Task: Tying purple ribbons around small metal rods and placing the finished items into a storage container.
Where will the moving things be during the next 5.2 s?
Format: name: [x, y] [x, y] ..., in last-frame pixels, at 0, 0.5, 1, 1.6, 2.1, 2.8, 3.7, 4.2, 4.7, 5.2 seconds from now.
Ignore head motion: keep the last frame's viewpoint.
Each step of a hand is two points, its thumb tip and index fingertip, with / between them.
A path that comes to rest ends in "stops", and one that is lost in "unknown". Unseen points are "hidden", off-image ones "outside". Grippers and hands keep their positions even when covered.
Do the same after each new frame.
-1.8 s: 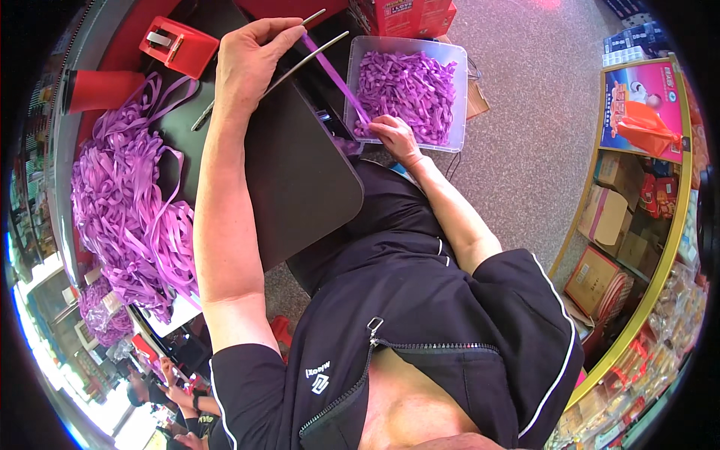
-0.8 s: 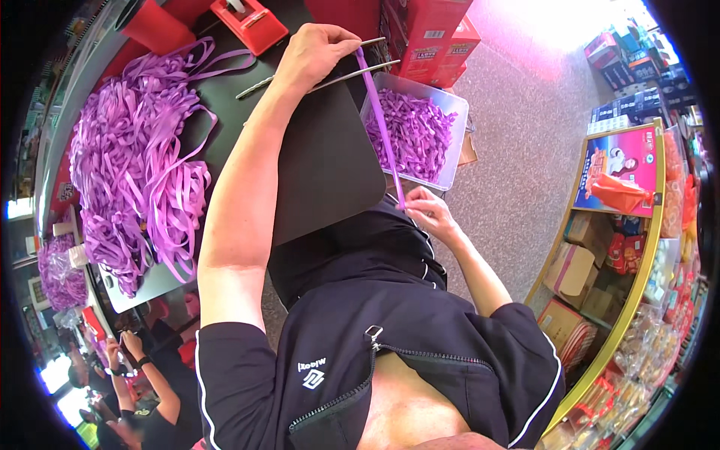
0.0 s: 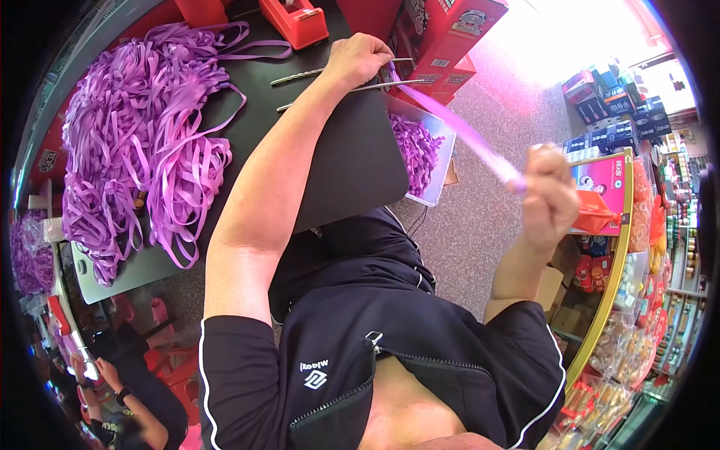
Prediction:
purple ribbon: [452, 120] [417, 12] [386, 27] [382, 78] [381, 88] [401, 111] [401, 79] [388, 60] [391, 75] [390, 75]
left hand: [386, 59]/[386, 56] [383, 60]/[385, 55] [382, 63]/[374, 48] [379, 66]/[372, 54] [376, 66]/[384, 58] [378, 63]/[386, 55] [376, 63]/[386, 55] [379, 64]/[376, 43] [379, 64]/[376, 46] [376, 63]/[385, 49]
right hand: [520, 202]/[516, 181] outside outside [356, 28]/[344, 30] [376, 139]/[371, 136] [425, 170]/[414, 168] [462, 74]/[437, 76] [402, 9]/[376, 21] [390, 59]/[378, 69] [391, 97]/[377, 102]

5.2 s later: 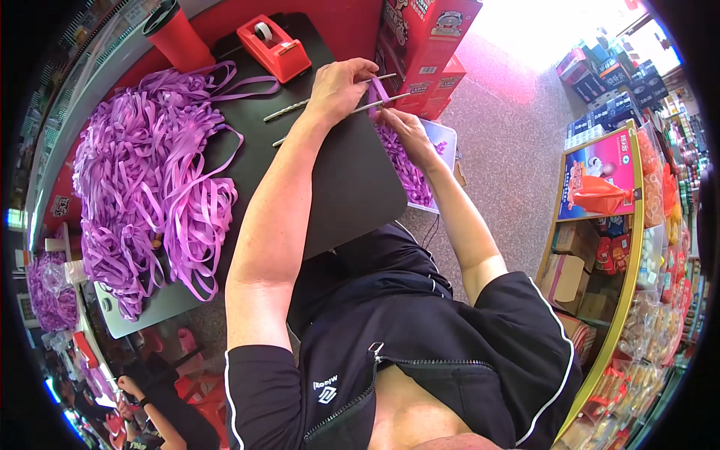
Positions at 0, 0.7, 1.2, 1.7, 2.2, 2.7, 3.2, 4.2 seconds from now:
left hand: [363, 83]/[369, 68] [364, 86]/[362, 82] [347, 65]/[367, 76] [335, 66]/[360, 72] [340, 64]/[376, 54] [335, 63]/[379, 50] [336, 64]/[374, 47] [331, 63]/[381, 49]
right hand: [383, 114]/[371, 120] [395, 94]/[383, 110] [403, 86]/[384, 102] [402, 92]/[390, 102] [294, 17]/[301, 25] [295, 24]/[305, 31] [299, 41]/[314, 52] [302, 40]/[312, 48]

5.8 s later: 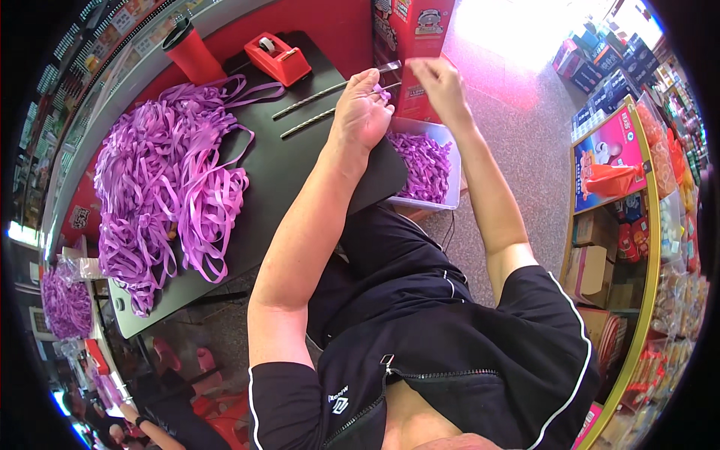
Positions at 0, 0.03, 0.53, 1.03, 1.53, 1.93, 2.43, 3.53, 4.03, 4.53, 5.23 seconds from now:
piece of clear tape: [391, 65] [393, 66] [377, 71] [362, 79] [363, 78] [362, 79] hidden hidden hidden hidden hidden
left hand: [369, 71]/[371, 70] [370, 71]/[371, 69] [368, 70]/[369, 65] [337, 67]/[356, 72] [336, 67]/[358, 71] [336, 68]/[357, 71] [336, 67]/[356, 71] [334, 69]/[354, 73] [332, 69]/[355, 76] [331, 69]/[355, 77] [330, 67]/[378, 83]
right hand: [403, 77]/[404, 70] [408, 65]/[405, 59] [388, 68]/[382, 70] [370, 79]/[369, 81] [367, 82]/[371, 84] [369, 89]/[378, 87] [395, 71]/[394, 83] [372, 92]/[357, 92] [374, 82]/[369, 87] [388, 67]/[381, 82] [384, 77]/[384, 83]

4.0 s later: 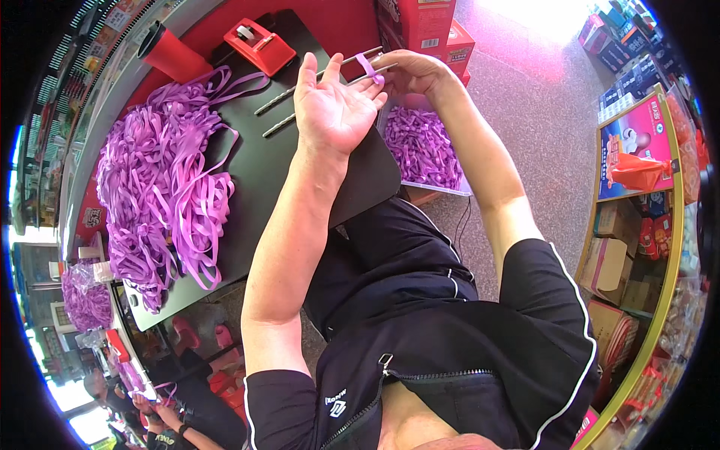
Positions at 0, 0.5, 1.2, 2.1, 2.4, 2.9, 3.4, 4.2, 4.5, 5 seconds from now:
left hand: [310, 55]/[345, 56] [310, 55]/[346, 58] [309, 53]/[373, 63] [305, 55]/[349, 62] [303, 54]/[347, 63] [303, 53]/[350, 59] [301, 52]/[349, 59] [351, 51]/[351, 51] [344, 53]/[340, 51] unknown
right hand: [371, 60]/[366, 66] [385, 43]/[379, 61] [382, 54]/[384, 61] [366, 72]/[360, 78] [367, 58]/[384, 56] [366, 57]/[372, 57] [367, 59]/[369, 67] [357, 51]/[354, 61] [359, 52]/[355, 57] [366, 69]/[368, 77]

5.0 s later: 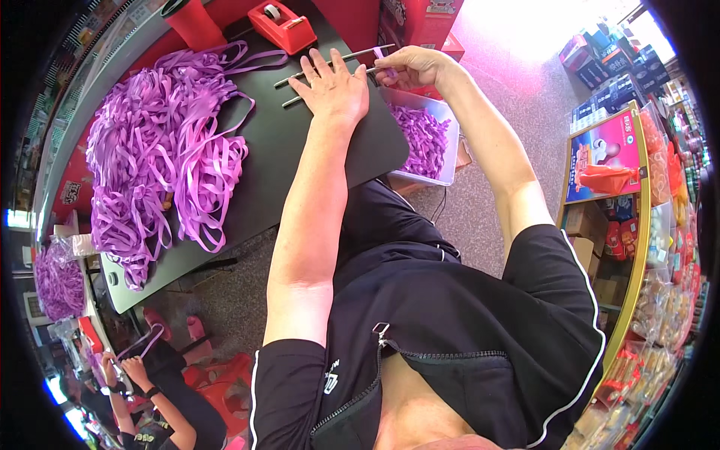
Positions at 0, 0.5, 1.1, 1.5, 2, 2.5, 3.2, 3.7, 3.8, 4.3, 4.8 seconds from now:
purple ribbon: [382, 61] [385, 62] [387, 65] [382, 61] [390, 69] [387, 63] [385, 59] [386, 55] [386, 55] [416, 58] hidden
right hand: [375, 62]/[373, 70] [379, 50]/[376, 64] [380, 48]/[376, 56] [382, 63]/[374, 52] [380, 51]/[372, 50] [386, 53]/[377, 55] [381, 53]/[374, 51] [387, 65]/[380, 55] [392, 63]/[383, 52] [414, 37]/[401, 43] [430, 75]/[426, 71]

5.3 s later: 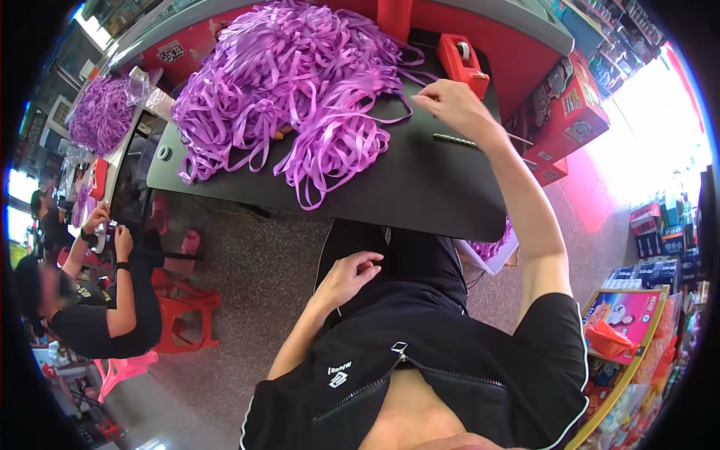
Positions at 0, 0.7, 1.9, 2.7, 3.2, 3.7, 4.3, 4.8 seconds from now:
purple ribbon: hidden [482, 96] [558, 194] [518, 147] [510, 150] [508, 152] [505, 153] [491, 164]
left hand: [379, 271]/[379, 260] [389, 275]/[397, 259] [557, 189]/[565, 180] [524, 121]/[522, 118] [521, 133]/[518, 126] [521, 139]/[519, 132] [518, 138]/[515, 131] [515, 136]/[514, 130]
right hand: [422, 99]/[427, 99] [593, 78]/[582, 68] [568, 205]/[565, 200] [538, 149]/[534, 143] [524, 159]/[519, 150] [514, 159]/[510, 151] [504, 152]/[506, 144] [473, 191]/[474, 189]

